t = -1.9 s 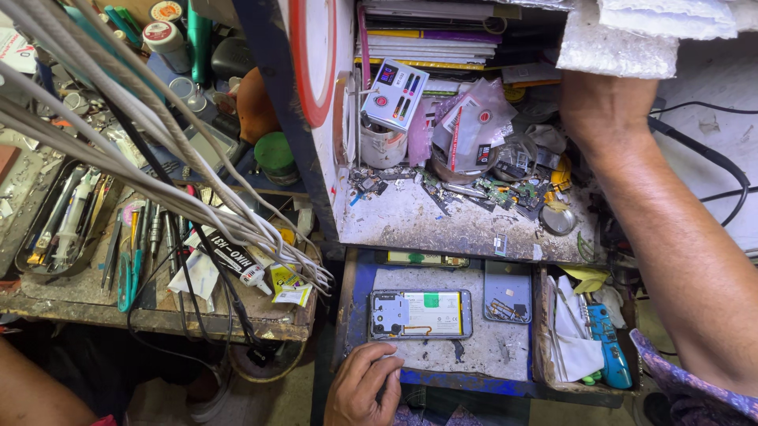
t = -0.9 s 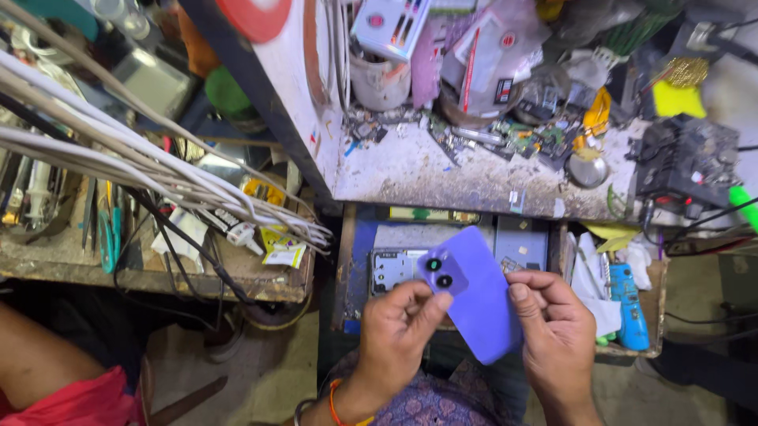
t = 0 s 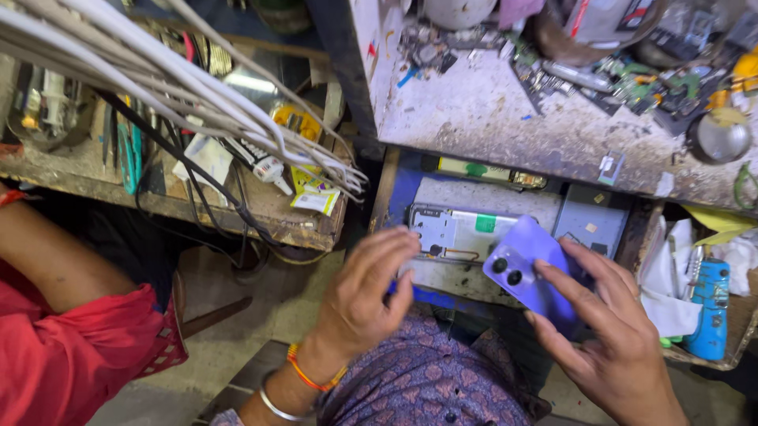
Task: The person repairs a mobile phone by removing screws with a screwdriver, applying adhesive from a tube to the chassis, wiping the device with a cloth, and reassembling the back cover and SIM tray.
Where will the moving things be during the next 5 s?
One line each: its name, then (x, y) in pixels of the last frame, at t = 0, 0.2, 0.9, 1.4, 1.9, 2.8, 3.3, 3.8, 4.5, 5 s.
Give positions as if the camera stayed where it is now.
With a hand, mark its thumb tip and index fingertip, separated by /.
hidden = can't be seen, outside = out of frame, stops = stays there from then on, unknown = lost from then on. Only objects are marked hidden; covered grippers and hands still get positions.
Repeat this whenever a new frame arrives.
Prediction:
purple phone back cover: (535, 272) (482, 251) (461, 233) (459, 232) (458, 231) (458, 231) (457, 230) (459, 232) (470, 236) (458, 240)
smartphone: (464, 234) (464, 234) (444, 219) (443, 221) (444, 221) (448, 224) (449, 226) (453, 229) (469, 234) (464, 238)
left hand: (409, 275)/(411, 247) (413, 273)/(402, 214) (413, 255)/(406, 179) (412, 255)/(404, 178) (410, 254)/(402, 174) (412, 253)/(401, 171) (413, 253)/(403, 174) (413, 257)/(408, 182) (416, 254)/(416, 189) (416, 258)/(435, 192)
right hand: (537, 316)/(550, 263) (499, 300)/(475, 248) (476, 268)/(443, 226) (476, 270)/(442, 226) (474, 269)/(441, 226) (473, 269)/(441, 226) (473, 270)/(439, 227) (475, 269)/(442, 229) (486, 277)/(447, 235) (489, 306)/(489, 273)

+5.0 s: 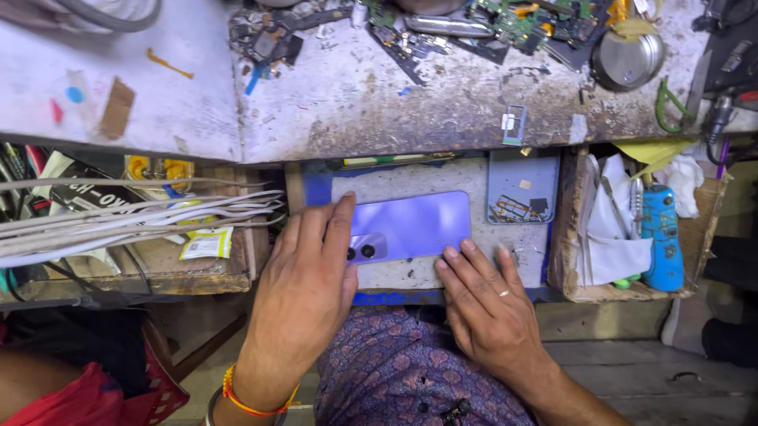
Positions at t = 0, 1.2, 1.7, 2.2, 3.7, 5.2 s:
HIKO adhesive tube: (89, 195) (127, 224) (181, 299) (482, 316) (643, 240) (643, 240)
SIM tray: (513, 124) (513, 124) (513, 124) (513, 124) hidden (450, 280)
left hand: (353, 271)/(349, 197) (118, 261)/(69, 231) (186, 307)/(165, 258) (469, 316)/(467, 304) (464, 354)/(457, 340) (454, 297)/(456, 293)
right hand: (451, 293)/(441, 261) (422, 329)/(412, 323) (421, 351)/(398, 334) (469, 353)/(472, 280) (533, 194)/(576, 121) (499, 278)/(479, 265)

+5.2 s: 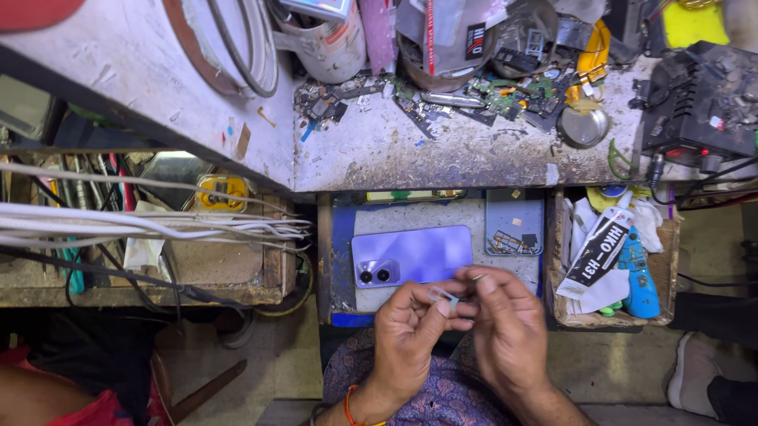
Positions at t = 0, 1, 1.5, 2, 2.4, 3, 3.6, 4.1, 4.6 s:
purple phone back cover: (412, 256) (412, 256) (412, 256) (412, 256) (417, 258) (372, 273) hidden hidden (351, 296)
smartphone: (412, 257) (412, 257) (412, 257) (412, 257) (417, 260) (373, 273) (401, 263) (412, 271) (401, 301)
SIM tray: (444, 296) (459, 299) (459, 309) (464, 317) (473, 323) (524, 325) (517, 321) (503, 304) (458, 306)
left hand: (446, 305)/(448, 302) (446, 309)/(446, 297) (449, 316)/(451, 307) (427, 308)/(423, 286) (397, 287)/(394, 226) (369, 267)/(352, 242) (457, 298)/(463, 270) (439, 289)/(449, 230) (448, 315)/(451, 299)
right hand: (485, 290)/(468, 281) (478, 308)/(473, 298) (470, 312)/(463, 297) (477, 323)/(471, 311) (493, 330)/(481, 313) (534, 318)/(541, 314) (526, 331)/(535, 317) (507, 320)/(524, 302) (471, 314)/(485, 302)

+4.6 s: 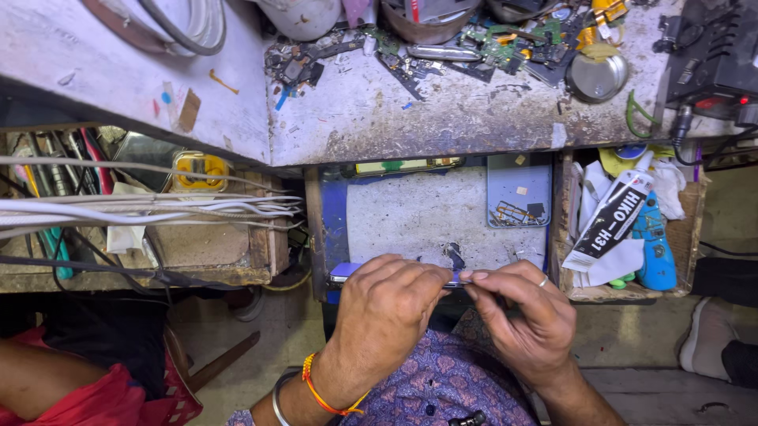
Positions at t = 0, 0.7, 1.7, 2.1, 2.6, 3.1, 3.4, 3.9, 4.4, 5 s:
smartphone: (397, 276) (391, 276) (431, 266) (420, 230) (414, 229) (406, 230) stops
HIKO adhesive tube: (609, 220) (609, 220) (609, 220) (609, 220) (634, 218) (694, 200) stops
left hand: (442, 290)/(444, 273) (438, 290)/(445, 242) (420, 283)/(430, 262) (439, 231)/(436, 203) (481, 262)/(481, 235) (488, 296)/(495, 282) (485, 304)/(493, 292) (500, 320)/(510, 310) (494, 320)/(505, 311) (487, 317)/(496, 309)
right hand: (468, 287)/(482, 275) (451, 288)/(454, 278) (486, 304)/(478, 274) (721, 251)/(757, 224) (598, 237)/(673, 207) (712, 191)/(728, 165) outside (704, 256)/(719, 251) (702, 256)/(689, 222) (703, 241)/(714, 230)

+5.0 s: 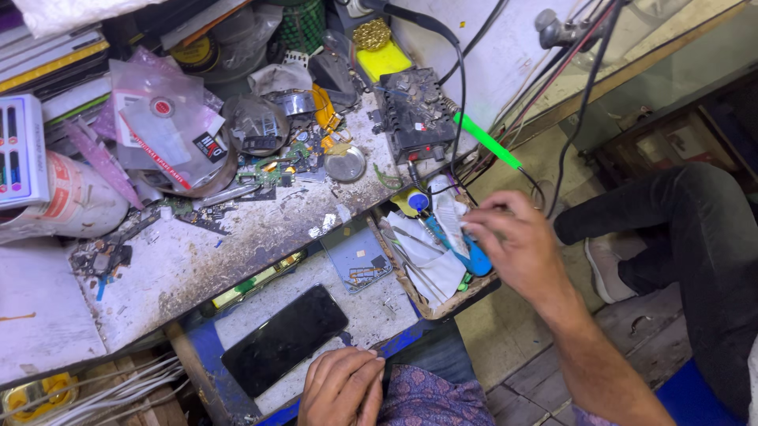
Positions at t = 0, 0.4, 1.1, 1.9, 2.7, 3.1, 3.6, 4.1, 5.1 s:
small grayish wiping cloth: (471, 227) (472, 246) (462, 270) (436, 284) (381, 316) (376, 310) (379, 348) (378, 321) (389, 336)
crumpled white tissue: (451, 222) (454, 223) (418, 230) stops
left hand: (379, 373)/(378, 362) (403, 350)/(401, 333) (420, 257)/(427, 250) (434, 301)/(428, 293) (352, 321)/(340, 289) (363, 343)/(355, 318) (367, 348)/(371, 323) (363, 342)/(342, 308) (384, 343)/(381, 322)
right hand: (468, 229)/(469, 218) (491, 242)/(483, 231) (484, 281)/(489, 247) (462, 300)/(461, 283) (422, 309)/(418, 273) (402, 328)/(395, 304) (402, 344)/(395, 337) (409, 325)/(410, 308) (404, 334)/(403, 305)

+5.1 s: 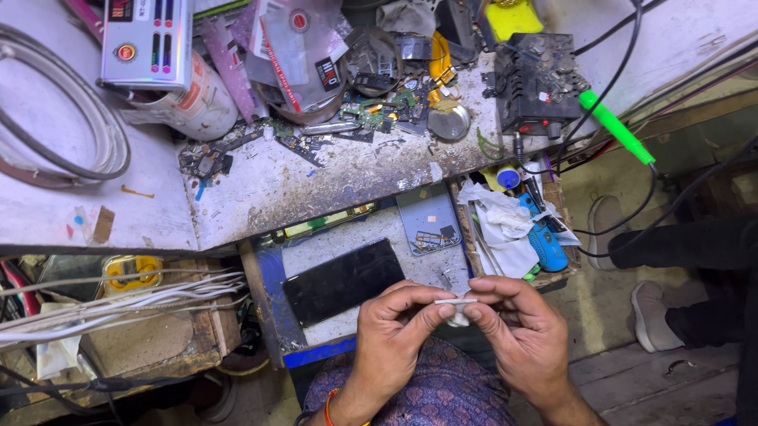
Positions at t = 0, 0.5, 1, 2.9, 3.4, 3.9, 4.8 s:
smartphone: (343, 282) (343, 282) (343, 282) (343, 282) (343, 282) (343, 282) (372, 274)
small grayish wiping cloth: (456, 308) (464, 288) (497, 305) hidden hidden outside (653, 289)
left hand: (451, 313)/(448, 293) (470, 321)/(462, 278) (499, 317)/(472, 256) unknown
right hand: (473, 310)/(477, 282) (465, 321)/(478, 299) (512, 304)/(498, 296) outside outside outside (669, 291)/(657, 286)

